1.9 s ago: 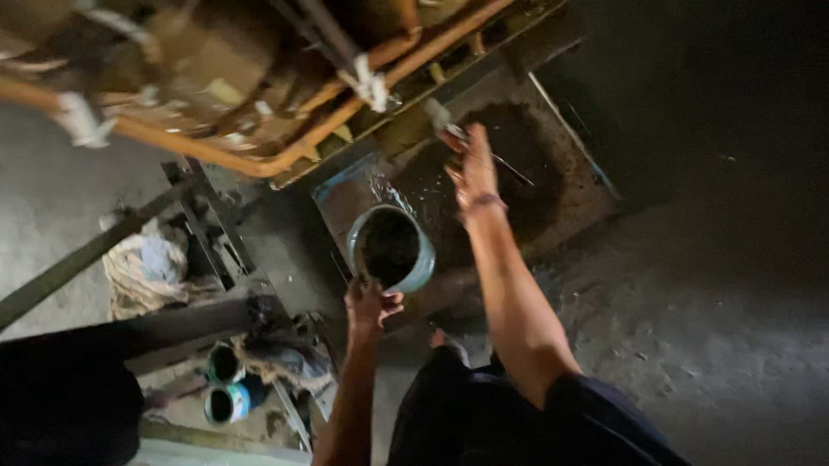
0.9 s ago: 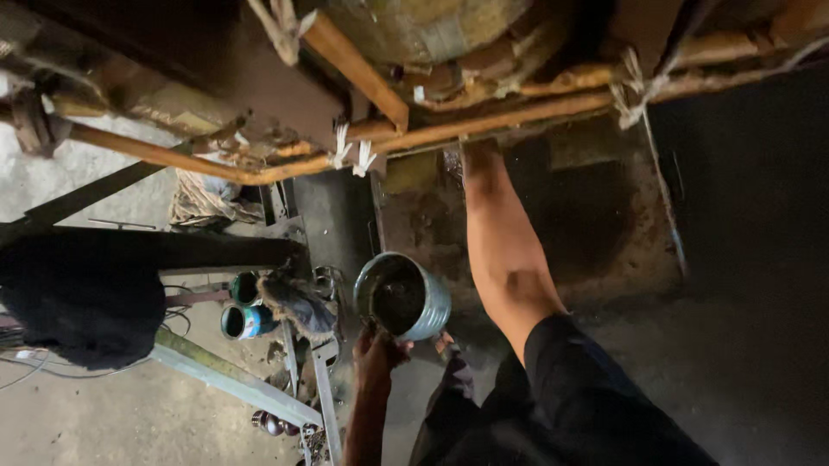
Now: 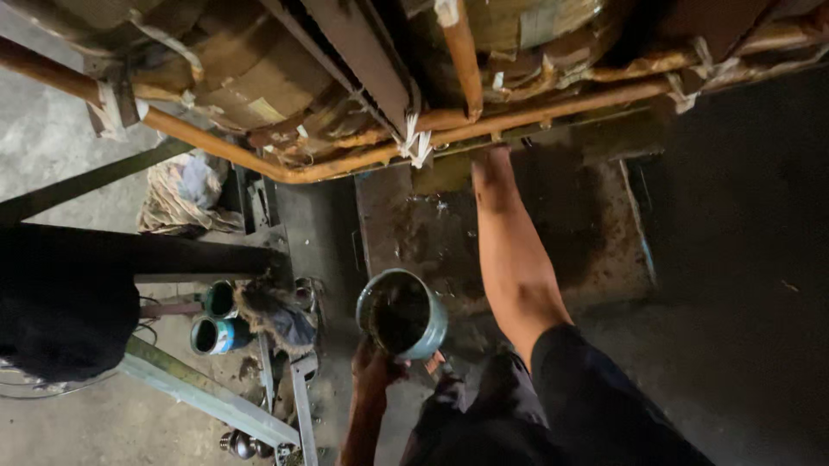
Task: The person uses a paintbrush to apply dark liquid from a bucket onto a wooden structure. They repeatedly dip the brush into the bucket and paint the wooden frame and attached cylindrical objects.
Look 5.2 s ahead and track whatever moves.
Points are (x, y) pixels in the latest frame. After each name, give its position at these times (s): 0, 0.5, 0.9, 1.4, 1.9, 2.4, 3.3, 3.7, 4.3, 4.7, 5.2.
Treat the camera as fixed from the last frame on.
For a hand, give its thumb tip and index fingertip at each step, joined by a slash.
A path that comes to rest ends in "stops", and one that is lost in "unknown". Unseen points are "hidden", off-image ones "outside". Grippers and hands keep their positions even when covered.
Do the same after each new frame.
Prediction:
light blue bucket: (402, 315) (387, 316) (391, 317) (417, 294) (408, 286) (373, 300) (367, 304) (359, 307) (390, 283) (398, 297) (391, 303)
black-handled paintbrush: (456, 191) (419, 198) (480, 219) (407, 293) (496, 179) (508, 153) (523, 159) (473, 175) (387, 294) (418, 221) (506, 171)
left hand: (385, 344)/(383, 332) (368, 346)/(370, 338) (369, 342)/(372, 335) (395, 324)/(394, 304) (385, 321)/(380, 298) (361, 330)/(359, 318) (353, 334)/(351, 320) (345, 334)/(345, 320) (373, 314)/(370, 292) (378, 325)/(374, 308) (377, 335)/(369, 318)
right hand: (500, 95)/(484, 93) (476, 136)/(458, 129) (497, 199)/(486, 195) (410, 300)/(408, 277) (470, 145)/(490, 143) (489, 120)/(509, 118) (471, 140)/(489, 127) (431, 158)/(453, 156) (368, 288)/(374, 280) (391, 199)/(394, 191) (469, 148)/(493, 152)

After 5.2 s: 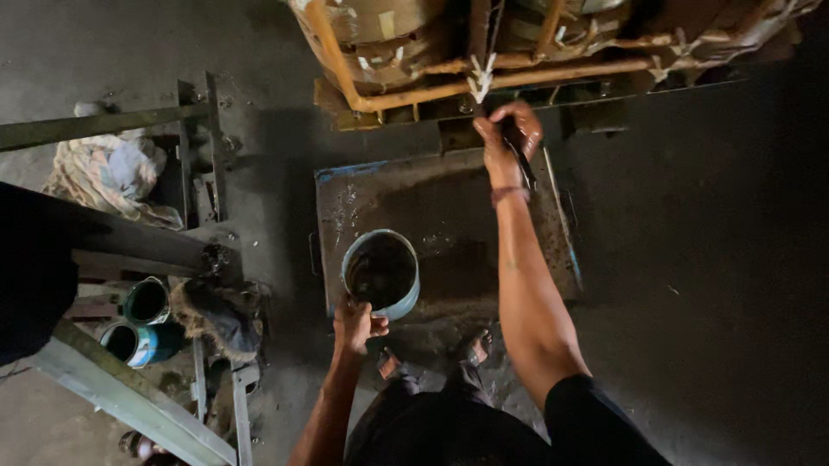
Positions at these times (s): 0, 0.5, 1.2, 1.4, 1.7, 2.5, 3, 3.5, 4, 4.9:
light blue bucket: (381, 274) (393, 284) (377, 283) (373, 283) (368, 273) (376, 298) (385, 290) (386, 280) (402, 263) (424, 266)
black-handled paintbrush: (513, 140) (509, 132) (530, 150) (534, 128) (523, 128) (493, 138) (520, 124) (501, 148) (402, 277) (543, 143)
left hand: (368, 303)/(356, 290) (378, 311)/(370, 300) (363, 312)/(356, 300) (360, 308)/(358, 301) (354, 305)/(350, 296) (361, 316)/(357, 307) (368, 321)/(362, 308) (370, 311)/(361, 296) (382, 293)/(376, 274) (411, 286)/(403, 280)
right hand: (484, 119)/(505, 123) (491, 117)/(504, 119) (506, 133)/(524, 135) (502, 103)/(517, 105) (509, 117)/(517, 125) (468, 138)/(480, 135) (467, 133)/(488, 127) (464, 149)/(482, 154) (410, 279)/(408, 269) (520, 109)/(534, 112)

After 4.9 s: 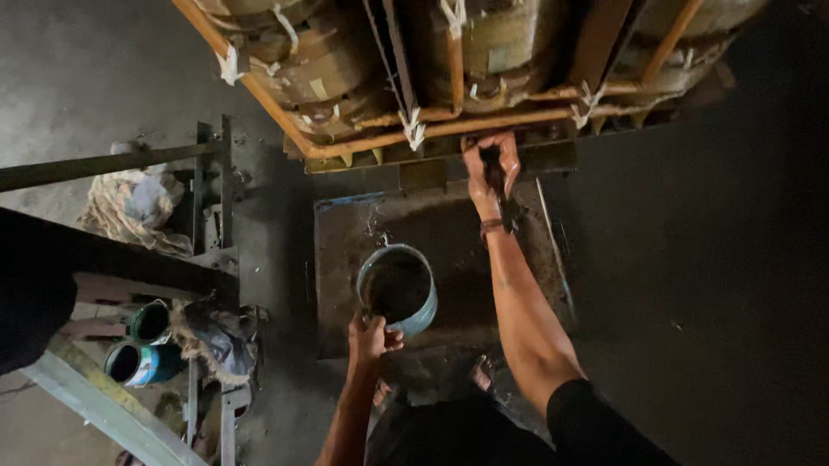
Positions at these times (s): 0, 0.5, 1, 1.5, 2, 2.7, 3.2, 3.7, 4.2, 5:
light blue bucket: (396, 290) (396, 284) (408, 287) (421, 263) (416, 257) (392, 266) (392, 273) (407, 280) (424, 270) (397, 276)
black-handled paintbrush: (494, 175) (509, 161) (510, 164) (432, 265) (490, 170) (517, 185) (502, 160) (418, 272) (491, 224) (525, 164)
left hand: (382, 310)/(377, 304) (382, 310)/(377, 299) (394, 309)/(387, 296) (403, 288)/(394, 272) (394, 281)/(388, 267) (373, 293)/(366, 277) (373, 303)/(367, 288) (390, 303)/(377, 286) (403, 296)/(395, 279) (377, 303)/(370, 289)
right hand: (470, 143)/(484, 146) (480, 140)/(497, 142) (482, 159)/(489, 157) (427, 263)/(424, 247) (472, 149)/(469, 141) (496, 167)/(499, 155) (482, 143)/(490, 132) (409, 273)/(414, 262) (489, 218)/(483, 214) (505, 145)/(506, 151)

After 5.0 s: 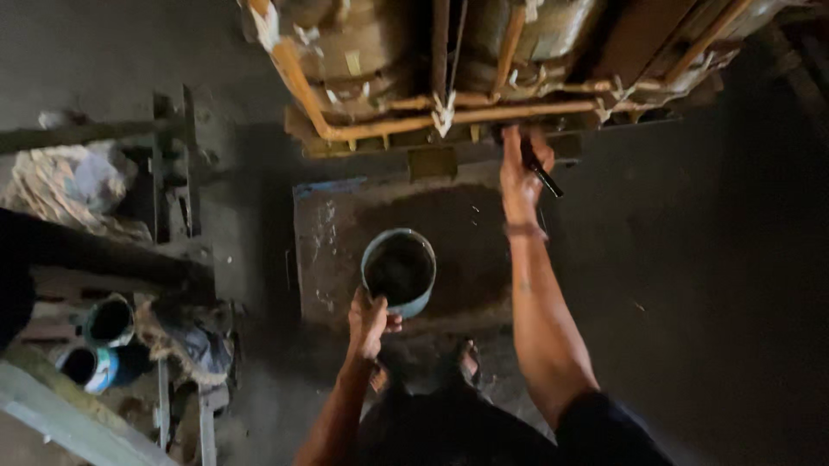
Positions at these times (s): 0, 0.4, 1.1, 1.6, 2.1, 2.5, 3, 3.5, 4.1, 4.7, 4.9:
light blue bucket: (399, 272) (393, 282) (395, 285) (404, 296) (434, 271) (453, 255) (441, 274) (420, 271) (409, 284) (415, 285) (419, 283)
black-handled paintbrush: (532, 160) (561, 157) (521, 159) (530, 157) (430, 273) (532, 220) (551, 167) (543, 174) (572, 146) (548, 140) (566, 140)
left hand: (380, 300)/(370, 285) (374, 305)/(366, 289) (378, 313)/(369, 298) (387, 320)/(374, 306) (415, 298)/(404, 283) (433, 279)/(424, 263) (420, 299)/(412, 283) (400, 294)/(392, 277) (389, 310)/(381, 292) (397, 313)/(388, 295) (400, 307)/(389, 290)
right hand: (514, 142)/(514, 148) (532, 143)/(526, 147) (509, 139)/(507, 142) (515, 125)/(508, 131) (425, 271)/(429, 267) (509, 206)/(516, 196) (520, 150)/(530, 144) (531, 143)/(535, 142) (556, 130)/(562, 134) (562, 127)/(553, 126) (587, 122)/(583, 132)

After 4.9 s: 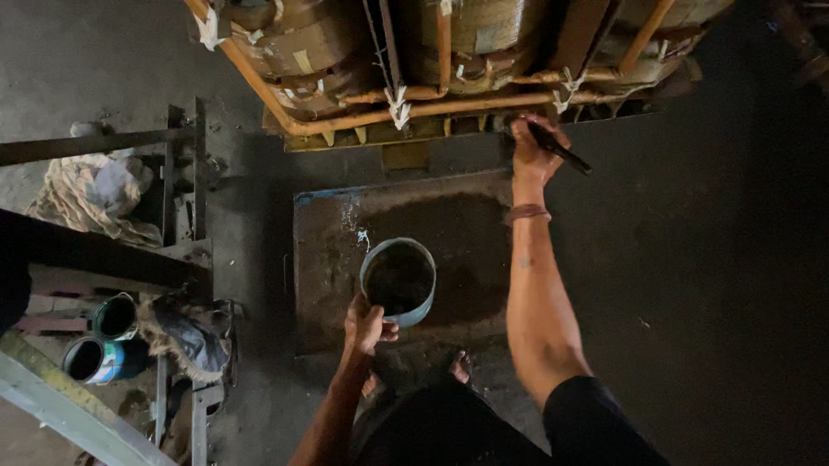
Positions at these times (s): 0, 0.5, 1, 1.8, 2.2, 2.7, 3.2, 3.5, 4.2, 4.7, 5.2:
light blue bucket: (398, 281) (405, 283) (409, 276) (427, 254) (401, 269) (397, 273) (414, 270) (429, 264) (464, 234) (440, 244) (409, 251)
black-handled paintbrush: (545, 140) (545, 138) (543, 147) (533, 161) (568, 154) (572, 148) (580, 130) (562, 134) (538, 214) (577, 156) (595, 153)
left hand: (376, 304)/(368, 287) (385, 306)/(377, 288) (385, 295)/(380, 280) (401, 278)/(393, 255) (379, 291)/(371, 277) (379, 295)/(368, 280) (395, 295)/(380, 278) (409, 286)/(397, 268) (437, 257)/(430, 238) (415, 265)/(407, 248) (387, 270)/(384, 256)
right hand: (567, 121)/(562, 131) (551, 122)/(552, 122) (532, 143)/(535, 138) (507, 147)/(523, 139) (558, 122)/(570, 124) (557, 124)/(569, 133) (588, 118)/(587, 123) (583, 109)/(580, 120) (513, 202)/(516, 198) (544, 132)/(566, 127) (561, 144)/(568, 154)

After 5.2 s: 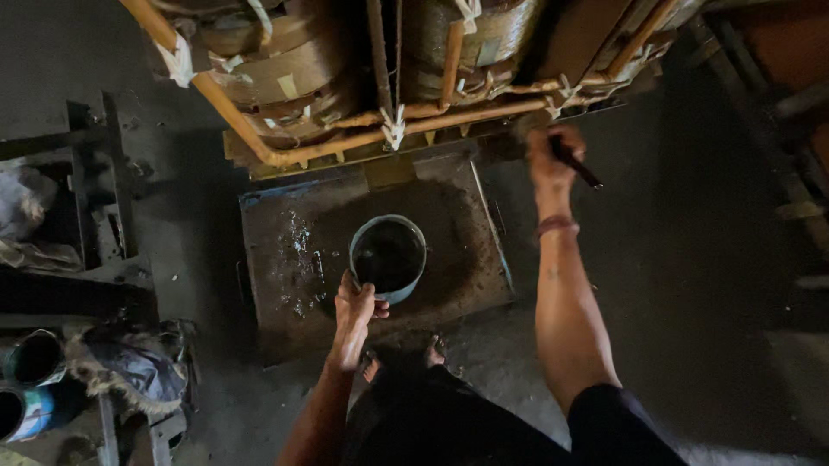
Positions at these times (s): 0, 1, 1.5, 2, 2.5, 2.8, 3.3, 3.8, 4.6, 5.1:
light blue bucket: (389, 259) (380, 277) (407, 264) (407, 255) (381, 270) (359, 284) (329, 290) (338, 315) (414, 251) (410, 254)
black-handled paintbrush: (560, 150) (541, 167) (416, 267) (543, 171) (464, 221) (467, 197) (446, 172) (427, 206) (396, 258) (451, 205)
left hand: (369, 282)/(363, 267) (362, 308)/(354, 289) (387, 290)/(368, 269) (389, 279)/(380, 263) (364, 298)/(360, 286) (343, 313)/(329, 297) (317, 321)/(303, 310) (328, 339)/(314, 335) (396, 277)/(387, 260) (395, 271)/(387, 266)
right hand: (528, 141)/(534, 151) (515, 159)/(524, 153) (413, 270)/(407, 259) (521, 147)/(534, 152) (458, 214)/(464, 212) (463, 193)/(469, 177) (452, 157)/(461, 141) (442, 140)/(442, 121) (405, 257)/(403, 251) (476, 202)/(460, 199)

